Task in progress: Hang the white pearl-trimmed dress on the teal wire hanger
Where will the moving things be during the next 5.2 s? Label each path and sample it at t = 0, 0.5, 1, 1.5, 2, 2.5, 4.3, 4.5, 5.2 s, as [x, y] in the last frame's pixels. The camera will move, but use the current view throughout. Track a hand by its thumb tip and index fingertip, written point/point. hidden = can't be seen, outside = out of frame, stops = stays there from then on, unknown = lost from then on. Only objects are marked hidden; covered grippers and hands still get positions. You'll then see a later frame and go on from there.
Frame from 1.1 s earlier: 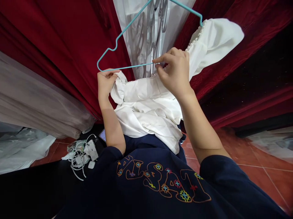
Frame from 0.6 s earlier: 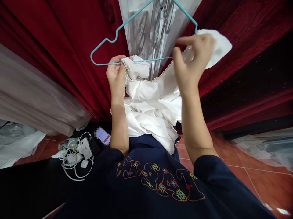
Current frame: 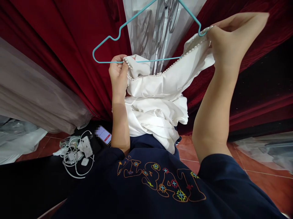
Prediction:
teal wire hanger: [157, 32] [159, 35] [163, 36] [170, 33] [170, 33] [173, 30] [162, 27] stops
white pearl-trimmed dress: [155, 99] [155, 102] [153, 109] [152, 107] [151, 107] [152, 107] [152, 95] stops
left hand: [128, 59]/[125, 59] [126, 60]/[126, 59] [131, 61]/[128, 61] [112, 69]/[107, 74] [106, 42]/[107, 27] [130, 35]/[131, 45] [125, 39]/[124, 47] [126, 48]/[124, 44] [102, 33]/[101, 30]

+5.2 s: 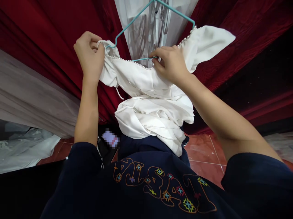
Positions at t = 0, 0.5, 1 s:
teal wire hanger: [153, 32] [153, 34] [139, 31]
white pearl-trimmed dress: [153, 97] [155, 103] [152, 105]
left hand: [100, 44]/[99, 42] [122, 84]/[128, 83] [126, 71]/[127, 56]
right hand: [154, 63]/[149, 61] [159, 65]/[156, 64] [163, 70]/[155, 63]

